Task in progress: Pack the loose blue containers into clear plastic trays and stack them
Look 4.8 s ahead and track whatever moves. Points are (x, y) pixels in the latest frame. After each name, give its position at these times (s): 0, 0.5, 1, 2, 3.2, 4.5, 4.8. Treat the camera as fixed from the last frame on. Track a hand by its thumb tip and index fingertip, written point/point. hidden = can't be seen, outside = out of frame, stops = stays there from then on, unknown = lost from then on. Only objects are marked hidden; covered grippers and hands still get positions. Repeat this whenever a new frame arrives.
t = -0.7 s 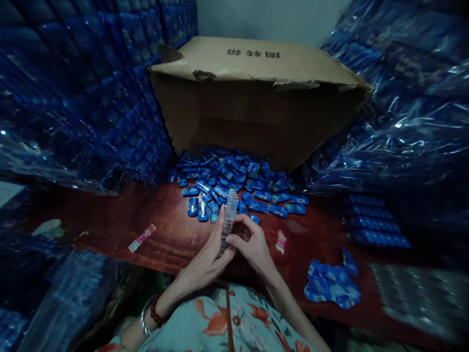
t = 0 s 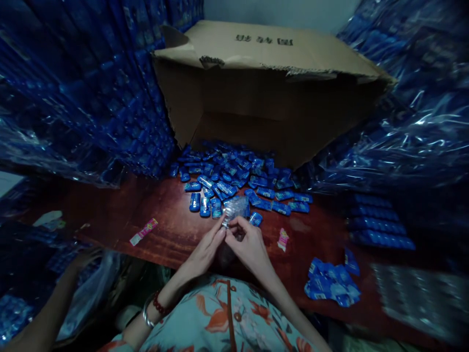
clear plastic tray: (236, 210) (236, 211) (277, 199) (225, 243) stops
clear plastic tray: (234, 210) (231, 210) (197, 214) (172, 202) stops
small blue container: hidden hidden hidden (214, 205) (212, 230) (218, 215) (218, 215)
small blue container: hidden hidden hidden (229, 217) (225, 230) (229, 218) (229, 218)
small blue container: hidden hidden hidden hidden (205, 207) (207, 209) (195, 226)
small blue container: hidden hidden hidden hidden (258, 224) (264, 230) (240, 239)
left hand: (223, 229)/(225, 212) (224, 228)/(222, 206) (193, 209)/(190, 203) (218, 207)/(215, 199) (202, 233)/(210, 227) (208, 213)/(213, 204) (195, 230)/(190, 215)
right hand: (226, 230)/(226, 231) (229, 234)/(224, 236) (294, 214)/(299, 214) (237, 229)/(226, 223) (237, 237)/(225, 227) (266, 232)/(267, 227) (247, 244)/(243, 236)

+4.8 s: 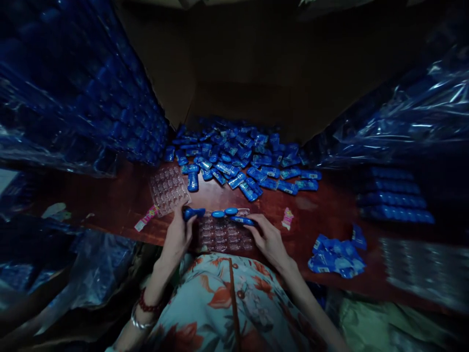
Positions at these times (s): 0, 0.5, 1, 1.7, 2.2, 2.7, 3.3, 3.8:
small blue container: (193, 212) (216, 222) (217, 213) (212, 208) stops
small blue container: (242, 221) (238, 221) (235, 213) (235, 212) (237, 210) (229, 209) stops
small blue container: (193, 182) (193, 182) (193, 182) (189, 188) (210, 222) (212, 220) (206, 211) (212, 212)
left hand: (195, 215)/(189, 201) (214, 225)/(222, 222) (219, 217)/(224, 209) (191, 191)/(190, 184) (208, 227)/(214, 218) (209, 226)/(219, 219) (206, 217)/(217, 212) (204, 220)/(217, 211)
right hand: (250, 226)/(245, 219) (244, 227)/(232, 223) (243, 218)/(236, 206) (263, 201)/(264, 192) (245, 215)/(240, 206) (239, 214)/(235, 211) (252, 209)/(251, 198) (258, 197)/(265, 192)

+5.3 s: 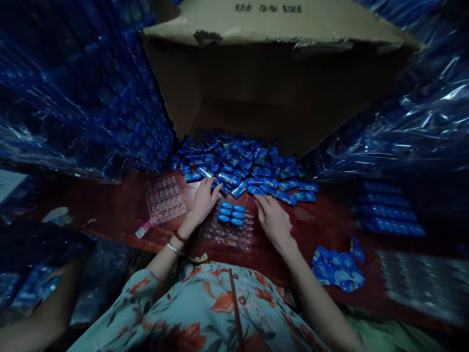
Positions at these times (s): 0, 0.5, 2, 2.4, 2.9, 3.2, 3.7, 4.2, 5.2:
small blue container: (215, 186) (212, 202) (224, 222) stops
small blue container: (256, 191) (271, 205) (239, 218) stops
small blue container: hidden hidden (203, 188) (207, 190) (210, 232) (217, 233) (222, 231) (225, 222) (225, 222)
small blue container: hidden (240, 192) (240, 192) (241, 194) (273, 225) (243, 241) (234, 234) (238, 225) (238, 225)
small blue container: hidden hidden hidden hidden hidden hidden (205, 177) (205, 177) (202, 229)
small blue container: hidden hidden hidden hidden (277, 200) (277, 200) (277, 200) (278, 199) (242, 236)
left hand: (221, 186)/(218, 180) (213, 194)/(216, 185) (207, 215)/(212, 207) (204, 194)/(205, 187) (200, 239)/(207, 231) (210, 242)/(222, 235) (219, 240)/(227, 240) (205, 192)/(208, 183) (199, 231)/(196, 226)
right hand: (258, 205)/(253, 195) (267, 207)/(266, 197) (247, 229)/(243, 217) (238, 191)/(243, 186) (274, 225)/(277, 212) (246, 245)/(243, 240) (240, 242)/(229, 236) (275, 216)/(268, 201) (246, 240)/(243, 232)

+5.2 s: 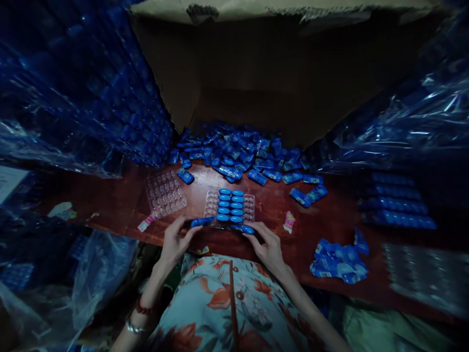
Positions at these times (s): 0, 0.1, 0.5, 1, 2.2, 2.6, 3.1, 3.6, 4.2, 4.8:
small blue container: (202, 222) (207, 225) (218, 230) hidden (225, 221) stops
small blue container: (185, 176) (185, 176) (185, 176) (185, 176) (194, 184) (204, 197) (205, 192) (213, 191) (216, 190) (216, 188)
small blue container: (298, 197) (298, 197) (298, 197) (298, 197) (274, 200) (277, 204) (270, 203) (258, 194) (253, 194) (253, 194)
left hand: (200, 225)/(196, 220) (203, 230)/(202, 227) (211, 237)/(215, 229) (223, 230)/(230, 230) (195, 187)/(198, 178) (204, 197)/(203, 189) (205, 194)/(204, 188) (209, 192)/(215, 188) (212, 190)/(217, 191) (213, 168)/(214, 160)
right hand: (247, 233)/(243, 225) (247, 234)/(238, 225) (246, 231)/(236, 223) (241, 234)/(232, 224) (275, 197)/(278, 188) (278, 203)/(282, 194) (272, 205)/(272, 200) (263, 197)/(260, 191) (255, 196)/(252, 195) (241, 176)/(239, 172)

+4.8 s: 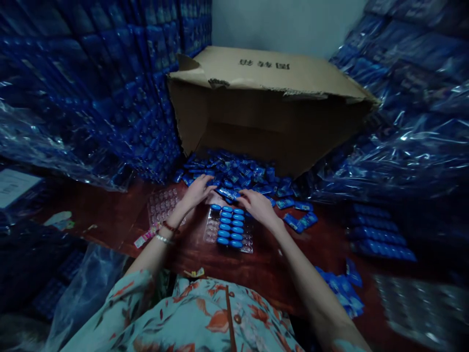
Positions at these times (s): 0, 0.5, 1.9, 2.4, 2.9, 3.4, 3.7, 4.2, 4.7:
small blue container: (211, 183) (198, 194) (215, 214) stops
small blue container: (229, 195) (267, 204) (248, 221) (252, 219) stops
small blue container: hidden hidden hidden (189, 180) (189, 179) (193, 212) (210, 217) (214, 220) (216, 222)
small blue container: hidden hidden hidden (232, 197) (231, 193) (282, 235) (269, 236) (252, 230) (250, 228)
left hand: (216, 189)/(216, 182) (194, 196)/(195, 192) (213, 218)/(216, 221) (205, 201)/(209, 193) (192, 188)/(194, 185) (190, 215)/(189, 207) (204, 220)/(213, 214) (208, 224)/(217, 221) (212, 226)/(220, 227)
right hand: (240, 198)/(239, 195) (271, 212)/(272, 205) (256, 229)/(243, 224) (262, 223)/(253, 213) (239, 194)/(230, 192) (280, 233)/(275, 234) (270, 234)/(272, 232) (260, 238)/(251, 228) (255, 234)/(247, 234)

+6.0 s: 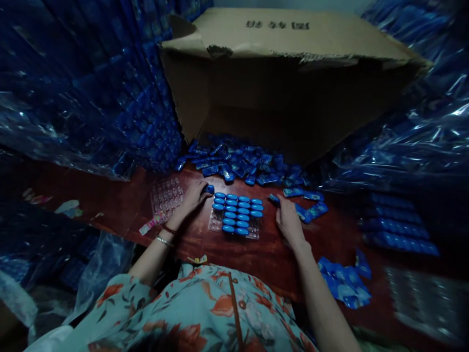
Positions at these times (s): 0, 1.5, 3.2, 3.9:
small blue container: (210, 189) (216, 209) stops
small blue container: (274, 199) (254, 219) stops
small blue container: hidden hidden (194, 226) (208, 218)
left hand: (211, 193)/(211, 187) (211, 213)/(221, 208) (201, 222)/(194, 224) (203, 222)/(211, 218)
right hand: (278, 207)/(275, 195) (261, 224)/(251, 220) unknown

